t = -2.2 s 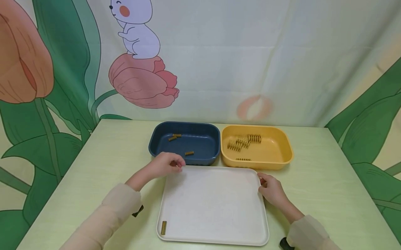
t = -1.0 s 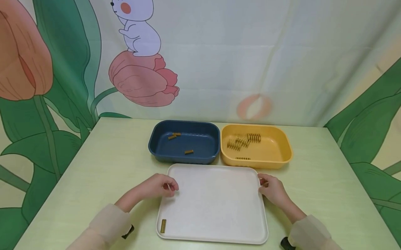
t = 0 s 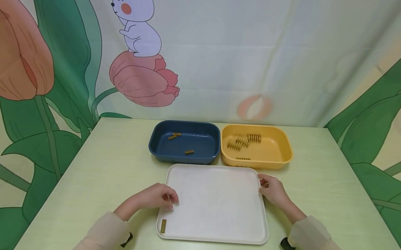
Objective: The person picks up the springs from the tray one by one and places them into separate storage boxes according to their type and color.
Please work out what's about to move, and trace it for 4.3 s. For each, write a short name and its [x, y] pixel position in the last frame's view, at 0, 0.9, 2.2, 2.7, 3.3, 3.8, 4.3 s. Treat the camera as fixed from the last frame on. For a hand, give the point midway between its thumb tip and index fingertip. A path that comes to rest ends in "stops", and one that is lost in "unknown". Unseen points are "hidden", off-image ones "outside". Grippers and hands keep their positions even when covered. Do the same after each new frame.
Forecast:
small gold spring: [164, 226] [164, 226] [167, 226] [168, 226] [172, 224] stops
left hand: [173, 197] [168, 207] stops

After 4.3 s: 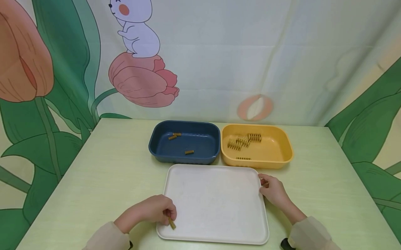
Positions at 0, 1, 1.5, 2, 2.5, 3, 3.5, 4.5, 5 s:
small gold spring: [172, 224] [162, 228] [163, 229] [169, 227] [171, 225] [175, 218] [178, 206] [182, 187] [183, 180]
left hand: [169, 210] [167, 212] [164, 211] [165, 212] [166, 212] [170, 207] [174, 197] [178, 181] [179, 175]

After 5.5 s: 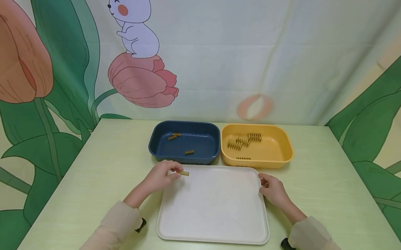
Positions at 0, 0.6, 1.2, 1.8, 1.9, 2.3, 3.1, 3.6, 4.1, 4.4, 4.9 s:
small gold spring: [184, 173] [185, 165] [184, 158] [181, 153] [181, 152] [180, 149] [181, 145] stops
left hand: [180, 168] [181, 162] [180, 156] [178, 150] [178, 150] [177, 148] [178, 144] stops

